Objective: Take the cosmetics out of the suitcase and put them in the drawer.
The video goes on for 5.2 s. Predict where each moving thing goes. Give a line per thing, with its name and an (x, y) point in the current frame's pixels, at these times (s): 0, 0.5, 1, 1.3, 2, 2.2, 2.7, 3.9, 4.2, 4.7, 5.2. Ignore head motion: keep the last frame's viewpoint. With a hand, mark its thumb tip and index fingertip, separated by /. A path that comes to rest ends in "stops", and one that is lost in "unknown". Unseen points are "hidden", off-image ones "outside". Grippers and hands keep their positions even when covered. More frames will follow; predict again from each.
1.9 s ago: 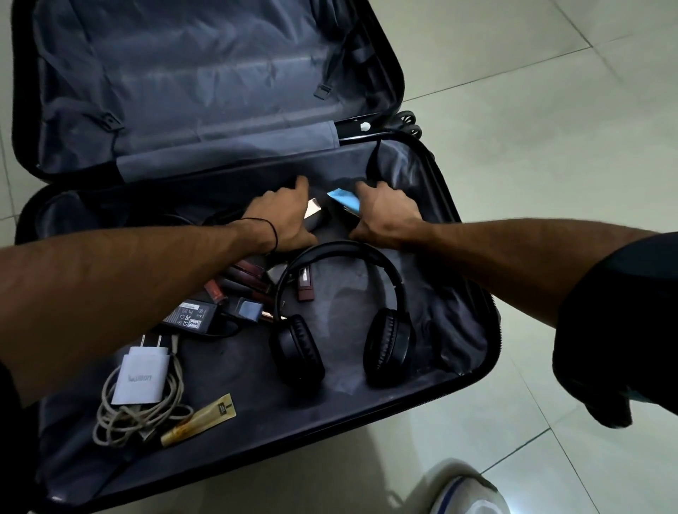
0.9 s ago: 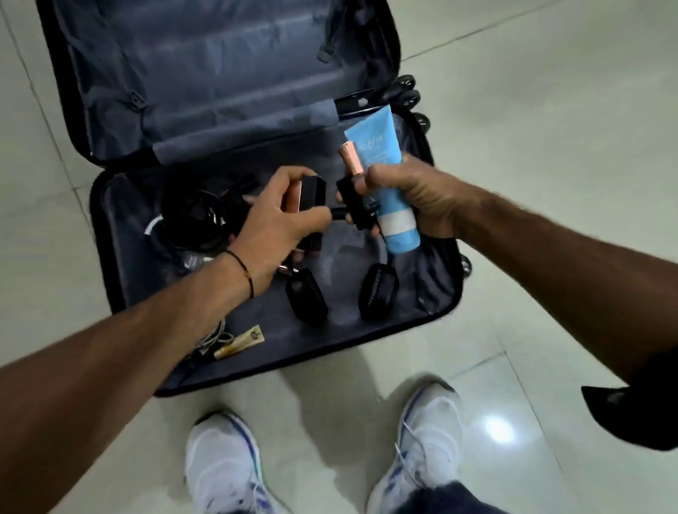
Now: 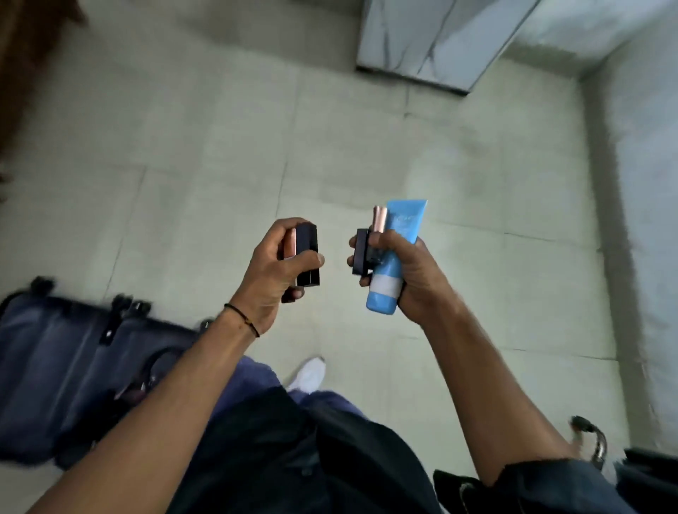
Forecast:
light blue cosmetic tube: (394, 255) outside outside outside outside outside outside outside outside outside outside
dark gray nail polish with rose-gold cap: (377, 233) outside outside outside outside outside outside outside stops
long black rectangular lipstick: (307, 253) outside outside outside outside outside stops
short black rectangular lipstick: (360, 251) outside outside outside outside outside outside outside stops
white and rose-gold lipstick: (291, 246) outside outside outside outside outside stops
left hand: (322, 258)/(314, 228) outside outside outside outside outside outside outside outside outside outside
right hand: (372, 243)/(362, 238) outside outside outside outside outside outside outside outside outside outside

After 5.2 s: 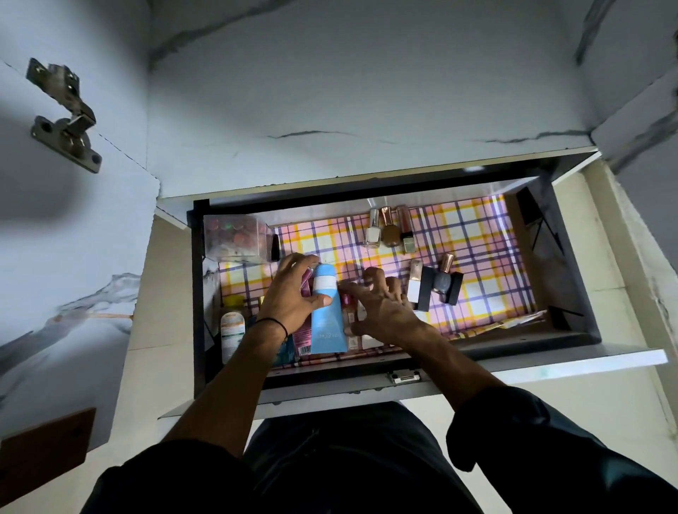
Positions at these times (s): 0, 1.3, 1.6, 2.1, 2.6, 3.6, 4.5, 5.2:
light blue cosmetic tube: (327, 309) (334, 320) (342, 312) stops
maroon lip gloss with black cap: (307, 279) (285, 283) (282, 271) (315, 265) (330, 233) (359, 235) (358, 231) (359, 239)
white nail polish with silver cap: (373, 229) (373, 229) (373, 229) (373, 229) (373, 229) (373, 229) (370, 219) (399, 212)
pink lip gloss with silver cap: (407, 231) (407, 231) (407, 231) (407, 231) (407, 227) (408, 218) (419, 217) (419, 217)
left hand: (328, 299)/(316, 260) (303, 302)/(287, 264) (278, 273)/(292, 268) (313, 277)/(301, 251) (330, 245)/(324, 239) (361, 242)/(351, 234) (357, 254)/(355, 247) (364, 250)/(356, 244)
right hand: (347, 331)/(340, 282) (328, 319)/(318, 262) (341, 269)/(343, 251) (324, 253)/(322, 252) (368, 231)/(365, 220) (399, 229)/(407, 214) (358, 238)/(388, 215) (408, 213)/(440, 210)

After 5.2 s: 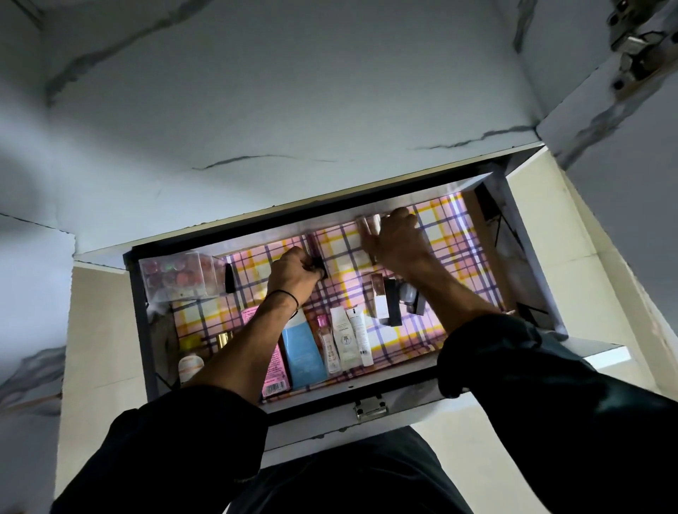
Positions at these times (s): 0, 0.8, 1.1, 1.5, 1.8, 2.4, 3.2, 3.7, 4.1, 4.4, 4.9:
dark gray nail polish with rose-gold cap: (408, 290) (408, 290) (408, 290) (408, 290) (408, 286) (407, 278) (428, 219) stops
long black rectangular lipstick: (393, 302) (393, 302) (393, 302) (393, 302) (393, 302) (394, 305) (393, 288) (391, 290) (386, 280) (302, 275) (259, 272)
short black rectangular lipstick: (420, 304) (420, 304) (420, 304) (420, 304) (420, 304) (420, 304) (420, 304) (424, 295) (418, 269) (346, 254) (282, 263)
white and rose-gold lipstick: (379, 297) (379, 297) (379, 297) (379, 297) (379, 297) (380, 293) (379, 287) (380, 287) (373, 290) (361, 298) (361, 298)
white nail polish with silver cap: (354, 225) (389, 213) (391, 229) stops
pink lip gloss with silver cap: (366, 233) (366, 233) (359, 232) (330, 251) stops
left hand: (322, 269)/(313, 263) (323, 266)/(311, 258) (320, 268)/(312, 259) (323, 270)/(318, 262) (318, 267)/(310, 256) (385, 311)/(366, 273) (393, 310)/(382, 261) (380, 314)/(386, 261) (394, 304)/(373, 254) (321, 297)/(286, 248) (259, 281)/(247, 258)
right hand: (362, 227)/(396, 217) (369, 237)/(382, 220) (356, 244)/(359, 231) (336, 251)/(333, 244) (386, 245)/(376, 237) (399, 282)/(416, 269) (429, 222)/(433, 220) (436, 270)/(442, 255) (413, 276)/(421, 257) (340, 266)/(344, 250) (280, 273)/(281, 263)

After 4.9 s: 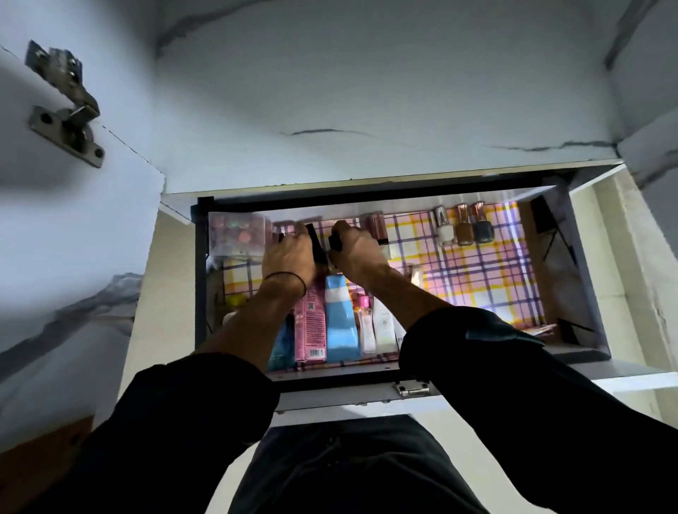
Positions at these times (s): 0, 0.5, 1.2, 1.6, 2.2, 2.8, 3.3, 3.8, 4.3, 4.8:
long black rectangular lipstick: (316, 244) (311, 245) (287, 242) stops
short black rectangular lipstick: (336, 241) (327, 243) (299, 249) stops
white and rose-gold lipstick: (416, 279) (416, 279) (416, 279) (417, 278) (417, 276) (389, 252) (311, 246) (311, 243) (307, 239) (306, 239)
left hand: (312, 253)/(303, 230) (311, 270)/(285, 238) (297, 304)/(295, 273) (303, 288)/(298, 264) (343, 290)/(343, 270) (332, 289)/(331, 270) (290, 300)/(289, 281) (294, 296)/(291, 280) (294, 294)/(291, 282) (290, 291)/(289, 277)
right hand: (334, 249)/(336, 240) (320, 242)/(324, 228) (306, 251)/(295, 224) (370, 245)/(360, 224) (409, 281)/(417, 280) (391, 252)/(387, 254) (311, 242)/(320, 239) (303, 263)/(313, 225) stops

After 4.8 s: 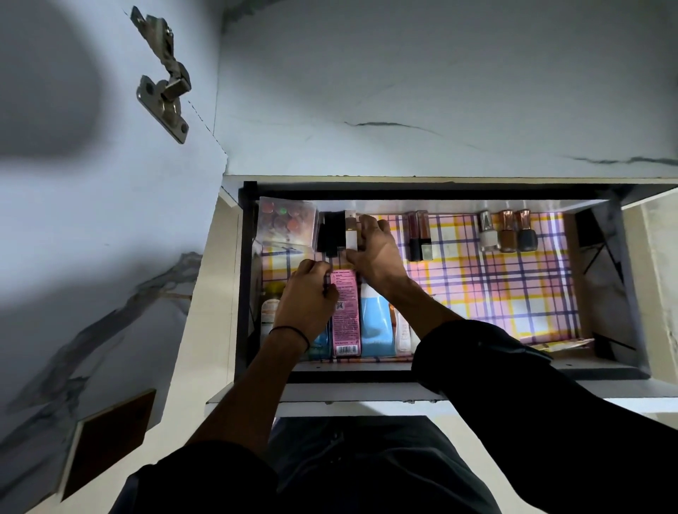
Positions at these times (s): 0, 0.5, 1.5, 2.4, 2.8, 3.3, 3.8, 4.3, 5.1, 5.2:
left hand: (333, 283)/(332, 269) (335, 298)/(335, 283) outside outside outside outside outside outside outside outside
right hand: (345, 252)/(356, 221) (388, 288)/(385, 274) outside outside outside outside outside outside outside outside

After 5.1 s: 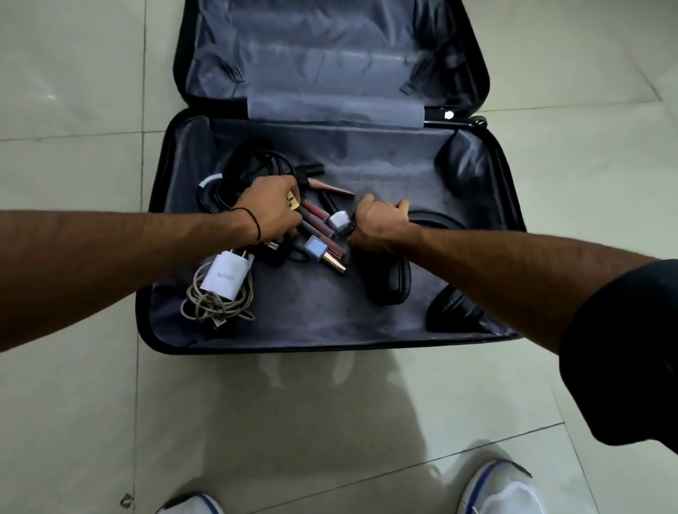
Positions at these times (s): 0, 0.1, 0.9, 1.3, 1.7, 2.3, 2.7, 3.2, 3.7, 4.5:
small gold cosmetic tube: (292, 201) (292, 201) (256, 175) (242, 186) (274, 198) (314, 214) hidden hidden hidden hidden
maroon rectangular lipstick: (358, 209) (357, 207) (323, 176) (319, 159) (325, 161) (371, 169) (378, 176) (387, 174) (395, 177) (398, 175)
tapered rose-gold cosmetic tube: (331, 188) (331, 188) (315, 180) (312, 165) (319, 170) (362, 182) (369, 189) (377, 186) (390, 201) (394, 200)
dark pink lip gloss tube: hidden hidden (282, 167) (282, 167) (309, 158) (358, 172) (364, 182) (372, 178) (386, 178) (387, 176)
red lip gloss with black cap: (314, 209) (314, 209) (314, 209) (314, 209) (314, 209) (318, 213) (321, 216) (320, 208) (327, 193) (315, 177)
mauve lip gloss with black cap: (317, 223) (317, 223) (317, 223) (317, 223) (317, 223) (317, 223) (317, 223) (317, 223) (317, 223) (321, 183)
black laptop charger with coiled cable: (252, 185) (252, 185) (258, 215) (257, 212) (262, 208) stops
left hand: (295, 219)/(297, 205) (293, 218)/(297, 204) (283, 188)/(258, 188) (258, 195)/(252, 189) (278, 171)/(273, 169) (321, 216)/(326, 208) (315, 216)/(321, 204) (315, 216)/(318, 209) (335, 215)/(320, 202) (330, 198)/(318, 204)
right hand: (349, 229)/(367, 208) (340, 224)/(367, 206) (317, 187)/(326, 183) (320, 174)/(319, 162) (318, 180)/(327, 171) (360, 204)/(364, 193) (366, 206)/(366, 186) (371, 207)/(374, 190) stops

